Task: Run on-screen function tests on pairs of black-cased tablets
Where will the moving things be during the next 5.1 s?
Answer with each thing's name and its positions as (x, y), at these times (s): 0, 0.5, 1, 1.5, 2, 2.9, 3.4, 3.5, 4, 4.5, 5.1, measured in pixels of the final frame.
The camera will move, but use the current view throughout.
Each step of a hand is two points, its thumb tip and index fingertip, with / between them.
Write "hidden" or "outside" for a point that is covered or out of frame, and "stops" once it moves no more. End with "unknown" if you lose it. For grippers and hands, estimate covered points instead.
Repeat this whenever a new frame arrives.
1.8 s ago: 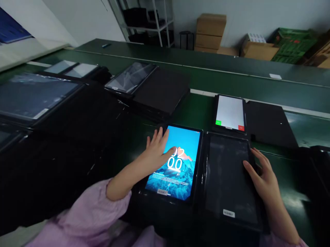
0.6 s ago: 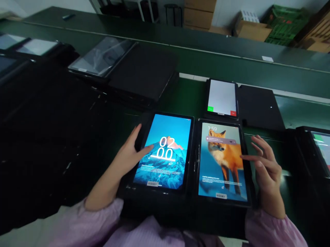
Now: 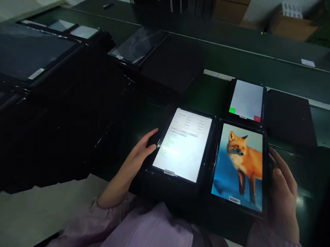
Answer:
left hand: (156, 140)/(158, 129) (170, 166)/(158, 134) (170, 154)/(155, 129) (166, 154)/(157, 131) (162, 153)/(157, 131) (164, 150)/(158, 131) stops

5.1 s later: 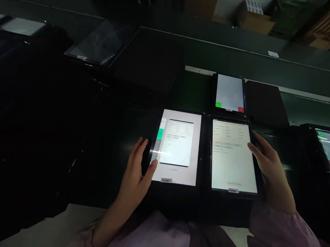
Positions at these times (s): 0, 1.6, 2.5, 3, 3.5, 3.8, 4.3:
black tablet with fox wallpaper: (233, 156) (202, 80) (153, 55) stops
left hand: (154, 157)/(146, 140) (156, 160)/(156, 142) (120, 149)/(135, 143) (125, 144)/(135, 143) (127, 144)/(136, 144) (139, 149)/(146, 139) (142, 150)/(148, 139)
right hand: (247, 142)/(249, 133) (212, 98)/(222, 86) (198, 159)/(192, 155) (189, 159)/(185, 151) (194, 158)/(188, 152) (193, 157)/(187, 150) (194, 162)/(190, 151)

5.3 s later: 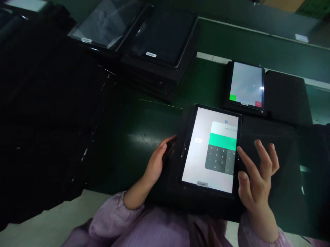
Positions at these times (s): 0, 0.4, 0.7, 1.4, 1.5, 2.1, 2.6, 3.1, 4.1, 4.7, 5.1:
right hand: (239, 171)/(240, 149) (237, 166)/(228, 162) (241, 160)/(234, 159) (234, 152)/(228, 144) (232, 153)/(225, 144) (211, 159)/(202, 153) (239, 153)/(232, 145) (235, 153)/(228, 144) (225, 148)/(220, 139) (231, 145)/(230, 130) (266, 132)/(268, 115)

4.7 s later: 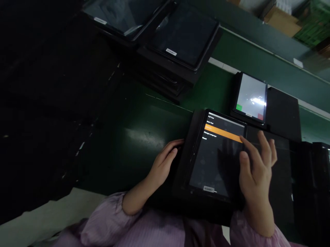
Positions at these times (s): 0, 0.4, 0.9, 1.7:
right hand: (239, 154)/(239, 139) (277, 146)/(276, 130) (220, 156)/(211, 147) (218, 163)/(210, 163)

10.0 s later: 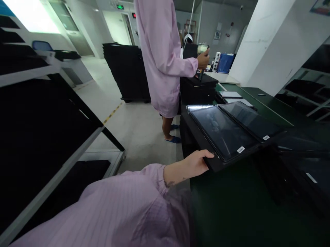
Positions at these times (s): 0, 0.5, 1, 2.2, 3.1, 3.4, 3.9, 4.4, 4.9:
black foam tray holding two tablets: (236, 129) (264, 198) outside stops

